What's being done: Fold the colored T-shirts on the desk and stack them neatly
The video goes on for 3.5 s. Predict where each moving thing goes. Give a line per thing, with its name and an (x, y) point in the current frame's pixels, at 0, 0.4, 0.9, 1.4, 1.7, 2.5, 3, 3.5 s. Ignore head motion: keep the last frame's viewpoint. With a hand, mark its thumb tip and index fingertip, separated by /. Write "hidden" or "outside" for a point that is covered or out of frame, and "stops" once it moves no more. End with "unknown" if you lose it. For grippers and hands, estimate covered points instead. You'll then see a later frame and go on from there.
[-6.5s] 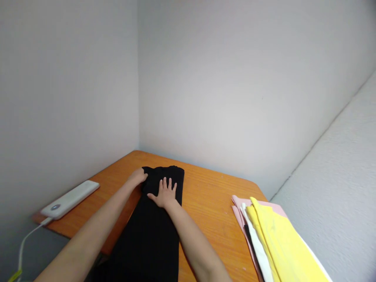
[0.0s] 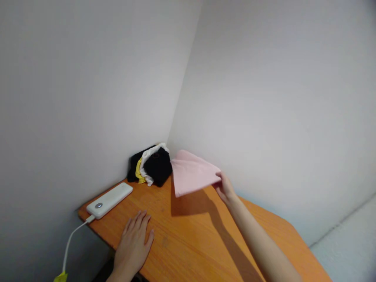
pink T-shirt: (193, 172) (231, 278) outside (240, 281) outside outside (262, 212) (276, 248)
left hand: (151, 230)/(150, 217) (155, 229)/(151, 216) (201, 244)/(198, 251) (195, 235)/(190, 237) (225, 278)/(219, 279) (215, 228)/(207, 229) unknown
right hand: (214, 174)/(209, 175) outside (269, 267)/(266, 275) outside (248, 272)/(242, 267) (314, 265)/(306, 266) unknown

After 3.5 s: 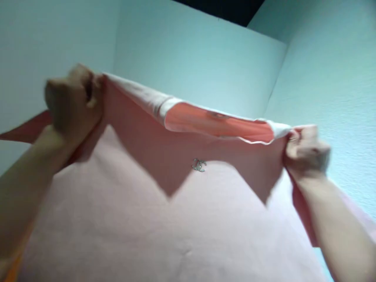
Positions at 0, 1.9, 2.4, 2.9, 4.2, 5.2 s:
pink T-shirt: (182, 208) (167, 244) (166, 261) (159, 241) (141, 242) (145, 236)
left hand: (114, 88)/(103, 95) outside unknown

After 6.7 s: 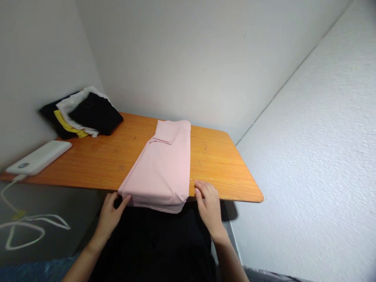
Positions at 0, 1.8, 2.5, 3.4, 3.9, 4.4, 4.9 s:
pink T-shirt: (163, 167) (150, 146) (206, 133) (220, 120) stops
black T-shirt with heart print: (97, 114) (97, 114) (97, 114) (97, 114) (95, 113) (127, 134) (156, 164)
right hand: (197, 193)/(193, 188) (202, 147)/(187, 150) (218, 172)/(218, 174) unknown

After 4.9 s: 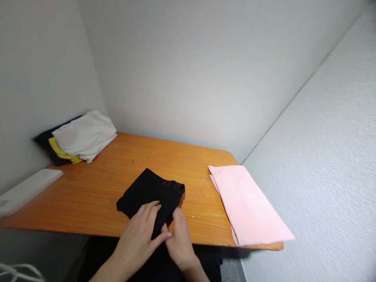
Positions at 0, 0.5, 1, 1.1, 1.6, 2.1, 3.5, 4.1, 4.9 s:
black T-shirt with heart print: (152, 199) (149, 209) (167, 201) (162, 198) (159, 201) (156, 206) (136, 207) (143, 197) (144, 203)
left hand: (168, 232)/(162, 210) (94, 177)/(98, 168) (100, 115)/(99, 106) (124, 127)/(122, 117) (149, 203)/(150, 185) (195, 243)/(200, 231) (93, 222)/(95, 226) (112, 168)/(107, 172) (156, 186)/(156, 173)
right hand: (169, 225)/(166, 204) (217, 199)/(214, 192) (252, 146)/(254, 136) (225, 148)/(228, 139) (186, 208)/(186, 189) (202, 173)/(203, 174) (124, 155)/(125, 150) (117, 195)/(140, 174) (171, 158)/(174, 155)

